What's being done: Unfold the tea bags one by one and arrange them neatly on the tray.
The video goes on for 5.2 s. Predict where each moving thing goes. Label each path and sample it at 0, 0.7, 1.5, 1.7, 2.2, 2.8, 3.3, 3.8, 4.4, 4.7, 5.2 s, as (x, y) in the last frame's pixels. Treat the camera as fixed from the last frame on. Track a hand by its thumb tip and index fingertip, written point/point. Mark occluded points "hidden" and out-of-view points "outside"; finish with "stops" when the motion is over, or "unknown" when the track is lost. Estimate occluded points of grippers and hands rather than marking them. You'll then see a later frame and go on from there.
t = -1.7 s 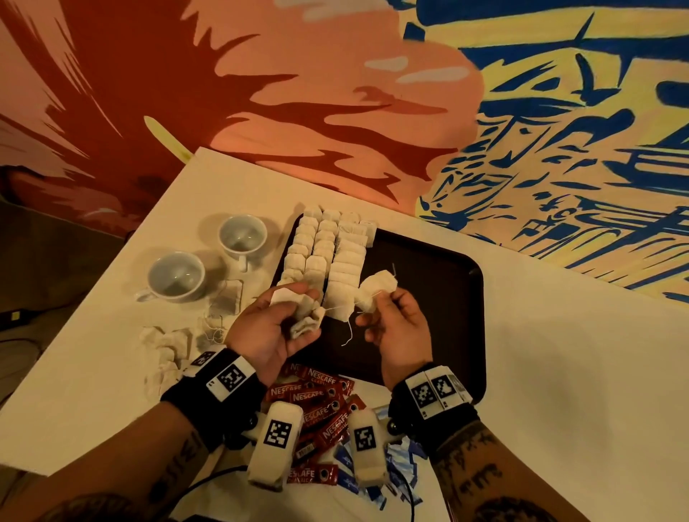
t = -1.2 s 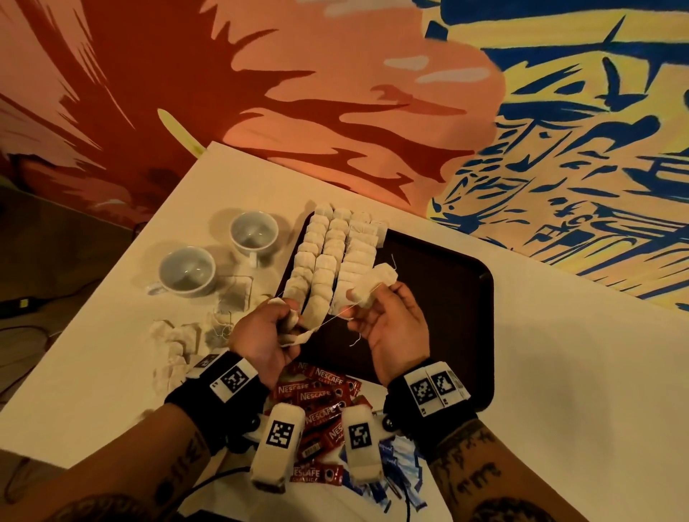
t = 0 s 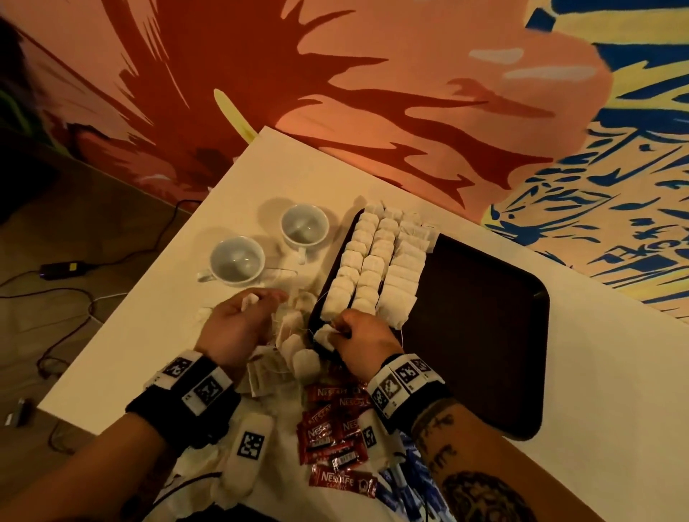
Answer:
small white tea bag: (324, 337) (327, 323) stops
small white tea bag: hidden hidden (381, 329) (394, 333) (353, 362) (351, 330) (355, 318) hidden hidden hidden hidden
small white tea bag: hidden hidden hidden hidden (297, 320) (297, 305) (310, 306) (349, 314) (359, 331) (347, 337) (352, 333)
bunch of folded tea bags: (251, 302) (268, 290) (333, 317) (350, 324) hidden hidden hidden hidden hidden hidden hidden
left hand: (273, 296)/(284, 298) (290, 284)/(303, 287) (357, 290)/(365, 306) (382, 319)/(380, 331) (296, 290)/(315, 301) (307, 321)/(312, 303) (329, 321)/(322, 305) (359, 322)/(357, 315) (315, 326)/(318, 321) (294, 327)/(298, 325) (287, 338)/(279, 332)
right hand: (321, 330)/(330, 328) (336, 309)/(340, 309) (392, 315)/(393, 315) (391, 319)/(396, 309) (357, 348)/(355, 344) (355, 316)/(354, 315) (351, 338)/(363, 312) (359, 311)/(362, 297) (367, 323)/(368, 321) (357, 328)/(362, 330) (362, 330)/(377, 327)

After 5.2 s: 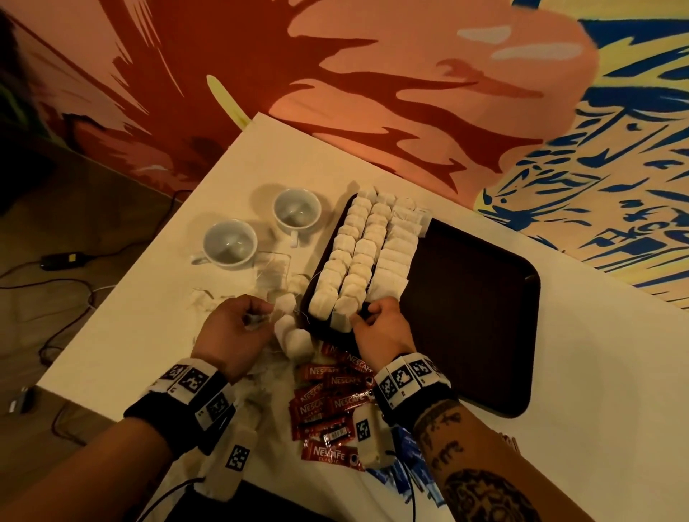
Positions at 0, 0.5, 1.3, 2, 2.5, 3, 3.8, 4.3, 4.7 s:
large flat tea bag: hidden hidden hidden (385, 286) (394, 304) (395, 281) (397, 316) (377, 326) (379, 303)
bunch of folded tea bags: (286, 328) (285, 329) (255, 315) (356, 287) (360, 307) (355, 282) (368, 312) (303, 304) (296, 301)
left hand: (279, 318)/(271, 312) (293, 331)/(286, 316) (256, 291)/(250, 288) (388, 292)/(380, 279) (388, 299)/(376, 291) (386, 273)/(381, 271) (392, 314)/(394, 309) (322, 300)/(326, 298) (316, 298)/(321, 297)
right hand: (354, 311)/(368, 309) (357, 340)/(365, 332) (376, 335)/(374, 326) (393, 282)/(393, 286) (409, 294)/(411, 293) (419, 270)/(412, 274) (395, 318)/(395, 309) (381, 313)/(383, 314) (382, 285)/(383, 285)

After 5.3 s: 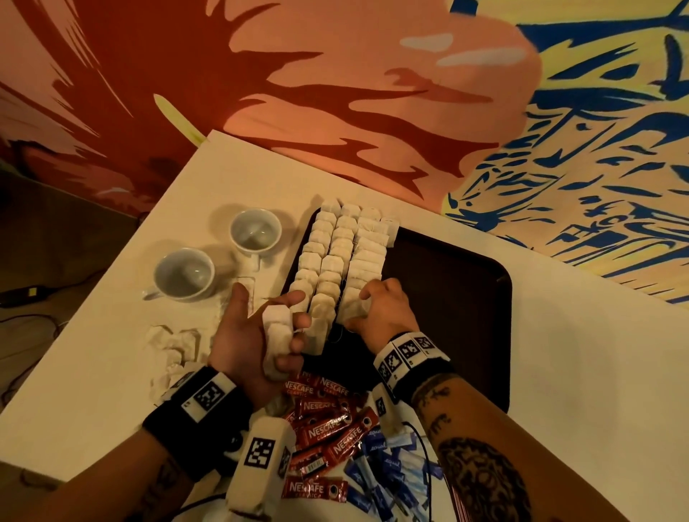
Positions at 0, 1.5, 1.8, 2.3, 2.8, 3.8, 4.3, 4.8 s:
small white tea bag: hidden (404, 262) (404, 250) (404, 239) (412, 230) (412, 230) hidden hidden
small white tea bag: hidden hidden hidden hidden (332, 290) (408, 265) (396, 245) (398, 244)
left hand: (240, 280)/(304, 296) (332, 286)/(340, 277) (328, 283)/(335, 275) (326, 283)/(334, 274) (337, 308)/(348, 275) (329, 301)/(343, 304) (283, 316)/(298, 317) (264, 314)/(278, 314)
right hand: (349, 321)/(360, 297) (406, 256)/(406, 256) (406, 238)/(408, 237) (405, 230)/(411, 225) (380, 261)/(378, 252) (412, 257)/(413, 255) (396, 237)/(401, 233) (402, 234)/(419, 223)

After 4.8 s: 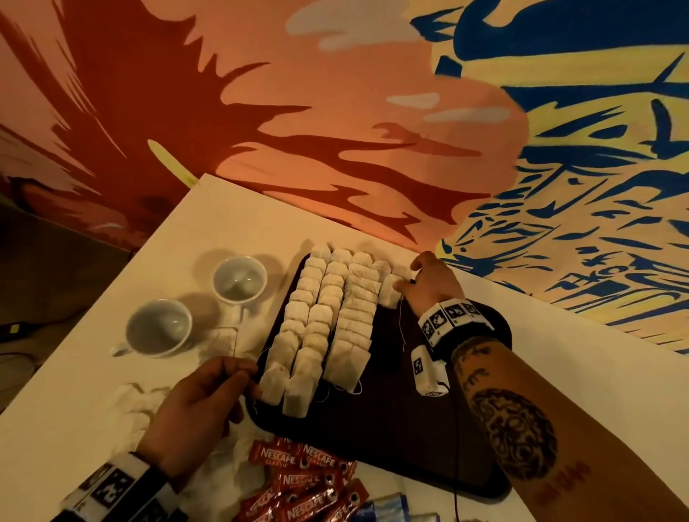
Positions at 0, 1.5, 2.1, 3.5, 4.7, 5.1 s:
small white tea bag: hidden hidden (335, 381) (390, 326) (387, 301) (393, 307)
bunch of folded tea bags: (135, 407) (110, 442) (308, 397) (272, 361) hidden hidden
left hand: (242, 376)/(257, 376) (118, 447)/(125, 438) (312, 406)/(324, 384) (303, 350)/(307, 358) (282, 370)/(303, 369) (328, 368)/(348, 360)
right hand: (395, 280)/(413, 270) (360, 412)/(362, 412) (320, 387)/(328, 382) (394, 320)/(395, 322) (390, 287)/(395, 281) (333, 383)/(340, 386)

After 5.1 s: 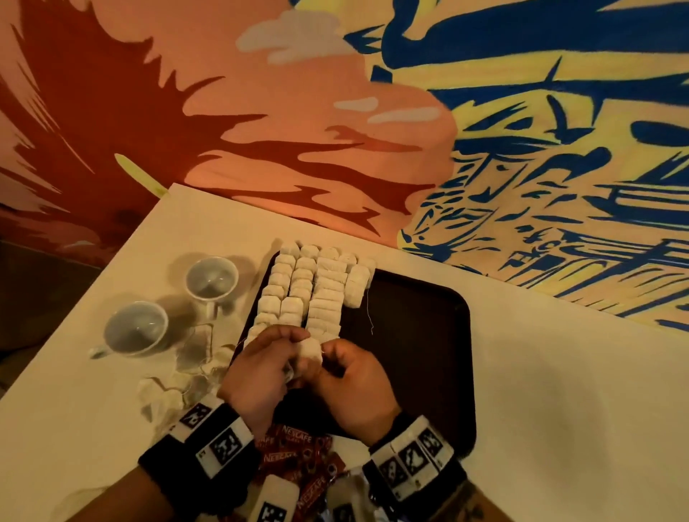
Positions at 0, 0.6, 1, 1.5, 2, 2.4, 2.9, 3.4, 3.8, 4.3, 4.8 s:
small white tea bag: (308, 351) (351, 360) (343, 341) (347, 358) (352, 314) (351, 305) (351, 306) (352, 309) (352, 309) hidden hidden
small white tea bag: hidden hidden (294, 351) (264, 316) (266, 310) (286, 315) (312, 322) (345, 352) (339, 367) (347, 329) (349, 315)
left hand: (295, 348)/(311, 338) (353, 361)/(346, 363) (322, 339)/(325, 339) (282, 315)/(288, 311) (283, 310)/(289, 304) (292, 305)/(295, 311) (323, 335)/(298, 285) (342, 360)/(335, 357) (310, 365)/(315, 356) (256, 359)/(260, 351) (247, 352)/(255, 346)
right hand: (298, 358)/(307, 363) (361, 346)/(357, 353) (349, 326)/(347, 328) (344, 350)/(345, 347) (352, 303)/(357, 303) (348, 296)/(354, 292) (318, 314)/(325, 306) (342, 343)/(344, 336) (345, 351)/(347, 352) (346, 315)/(351, 315) (350, 307)/(355, 296)

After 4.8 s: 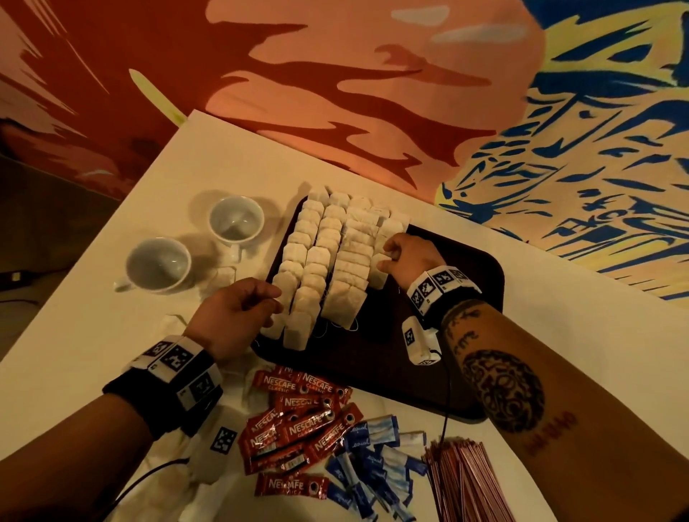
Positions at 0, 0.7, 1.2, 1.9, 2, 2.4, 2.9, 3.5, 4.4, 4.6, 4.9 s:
small white tea bag: hidden hidden hidden hidden hidden hidden hidden (341, 310) (384, 297) (380, 306) (378, 288)
bunch of folded tea bags: hidden (169, 464) (177, 443) (169, 342) (161, 335) (173, 322) (207, 309) (293, 304) (300, 325) (280, 316) (276, 313)
left hand: (273, 301)/(281, 295) (161, 387)/(142, 351) (191, 448)/(164, 403) (174, 353)/(183, 344) (167, 348)/(185, 334) (181, 340)/(191, 316) (204, 330)/(224, 284) (326, 292)/(321, 298) (318, 292)/(319, 300) (301, 286)/(303, 287) (294, 282)/(301, 285)
right hand: (379, 263)/(385, 252) (342, 376)/(350, 363) (341, 374)/(349, 365) (349, 365)/(349, 369) (351, 365)/(349, 369) (351, 359)/(348, 359) (309, 344)/(302, 331) (342, 311)/(354, 315) (387, 287)/(389, 285) (380, 296)/(384, 294) (380, 278)/(385, 276)

